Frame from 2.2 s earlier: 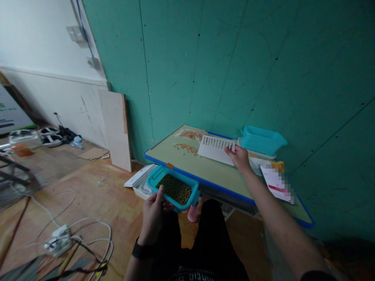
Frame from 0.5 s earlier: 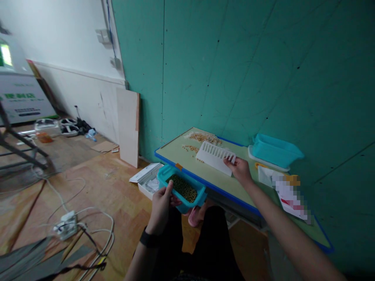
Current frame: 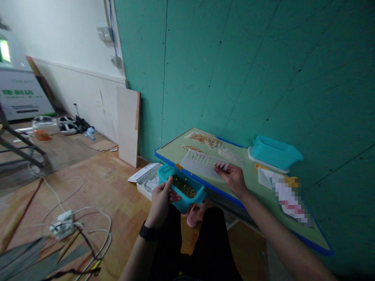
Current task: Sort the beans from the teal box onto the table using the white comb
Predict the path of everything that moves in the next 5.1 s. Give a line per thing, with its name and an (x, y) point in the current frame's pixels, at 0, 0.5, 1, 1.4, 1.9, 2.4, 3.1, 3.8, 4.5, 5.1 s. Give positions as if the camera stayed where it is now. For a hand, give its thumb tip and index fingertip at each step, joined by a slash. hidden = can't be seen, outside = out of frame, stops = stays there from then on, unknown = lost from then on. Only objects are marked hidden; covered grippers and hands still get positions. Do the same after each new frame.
white slotted comb: (204, 165) (210, 149) (211, 150) (212, 150) (210, 150) (211, 150) (209, 151) (194, 174) (227, 153) (225, 155)
left hand: (175, 177)/(173, 188) (175, 182)/(172, 194) (174, 183)/(172, 195) (174, 183)/(171, 195) (174, 182)/(171, 195) (174, 183)/(172, 194) (173, 183)/(172, 194) (176, 176)/(173, 186) (173, 184)/(171, 197) (173, 184)/(170, 197)
right hand: (214, 166)/(214, 168) (217, 151)/(217, 152) (219, 151)/(219, 153) (218, 151)/(218, 153) (218, 152)/(218, 154) (218, 151)/(218, 153) (217, 152)/(218, 156) (203, 181)/(199, 178) (234, 153)/(235, 156) (233, 154)/(234, 157)

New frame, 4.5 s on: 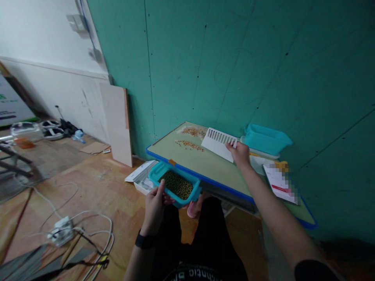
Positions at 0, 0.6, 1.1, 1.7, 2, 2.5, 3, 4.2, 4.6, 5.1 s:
teal box with green beans: (175, 185) (175, 185) (175, 185) (175, 185) (175, 185) (180, 187) (183, 189) hidden (178, 188) (167, 181)
white slotted comb: (219, 144) (218, 147) (219, 148) (215, 149) (211, 150) (206, 152) (197, 160) (204, 148) (200, 156) (196, 142)
right hand: (226, 144)/(228, 147) (225, 145)/(227, 148) (226, 145)/(229, 147) (222, 145)/(225, 148) (218, 148)/(220, 150) (214, 151)/(216, 153) (205, 160)/(207, 163) (210, 147)/(212, 151) (207, 156)/(208, 159) (202, 144)/(203, 147)

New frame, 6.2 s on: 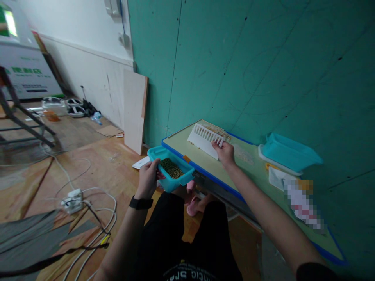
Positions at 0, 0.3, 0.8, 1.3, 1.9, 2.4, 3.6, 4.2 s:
teal box with green beans: (171, 169) (173, 170) (173, 171) (172, 171) (173, 171) (173, 171) (188, 181) (188, 181)
white slotted comb: (205, 140) (197, 146) (206, 135) (204, 134) (200, 136) (193, 148) (224, 144) (220, 144)
left hand: (162, 159)/(158, 167) (165, 161)/(162, 168) (164, 161)/(160, 168) (164, 161)/(160, 169) (164, 161)/(160, 168) (165, 160)/(162, 168) (180, 176)/(176, 186) (180, 177)/(176, 187)
right hand: (211, 142)/(212, 144) (203, 147)/(204, 151) (211, 137)/(212, 139) (208, 135)/(209, 138) (205, 137)/(206, 139) (200, 151)/(200, 153) (231, 143)/(231, 147) (228, 144)/(228, 146)

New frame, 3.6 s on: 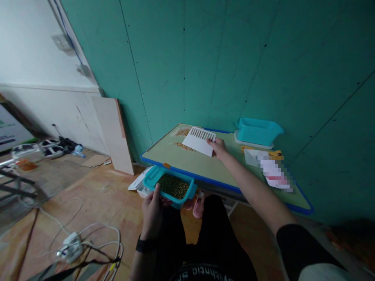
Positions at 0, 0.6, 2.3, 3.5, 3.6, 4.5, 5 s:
white slotted comb: (199, 141) (196, 142) (189, 147) (208, 157) (207, 157) (195, 149) (192, 151)
right hand: (205, 139)/(207, 142) (202, 140)/(203, 142) (195, 145)/(198, 147) (214, 154)/(217, 155) (214, 155)/(216, 155) (200, 147)/(205, 148) (198, 147)/(202, 147)

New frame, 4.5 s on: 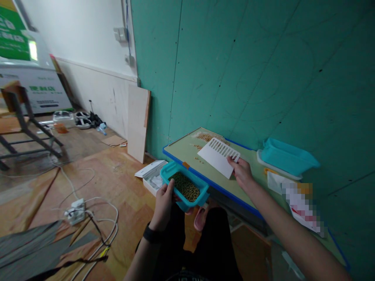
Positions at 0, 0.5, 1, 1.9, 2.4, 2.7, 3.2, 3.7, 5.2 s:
white slotted comb: (219, 157) (215, 158) (223, 149) (218, 151) (215, 150) (214, 152) (212, 152) (209, 156) (205, 154)
left hand: (175, 179)/(174, 189) (177, 180)/(175, 191) (181, 184)/(177, 192) (180, 184)/(178, 193) (180, 184)/(179, 193) (181, 184)/(179, 191) (180, 184)/(178, 193) (180, 180)/(176, 189) (175, 171)/(169, 181)
right hand: (226, 157)/(228, 159) (224, 156)/(225, 157) (229, 148)/(231, 151) (224, 150)/(226, 151) (222, 150)/(223, 151) (220, 150)/(222, 151) (218, 150)/(220, 152) (217, 156)/(217, 156) (212, 155)/(214, 156)

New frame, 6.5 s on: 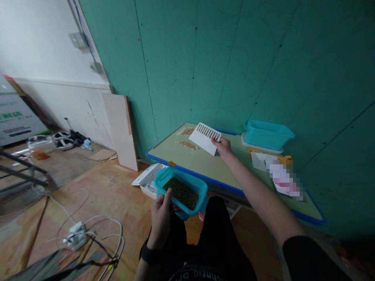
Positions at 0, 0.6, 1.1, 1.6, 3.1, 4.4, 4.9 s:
white slotted comb: (205, 138) (203, 140) (198, 142) (196, 143) (191, 145) (190, 148) (193, 148)
right hand: (209, 138)/(211, 140) (207, 140)/(209, 140) (202, 141)/(205, 142) (201, 143)/(203, 143) (197, 146)/(199, 145) (196, 148)/(198, 147) (201, 148)/(202, 147)

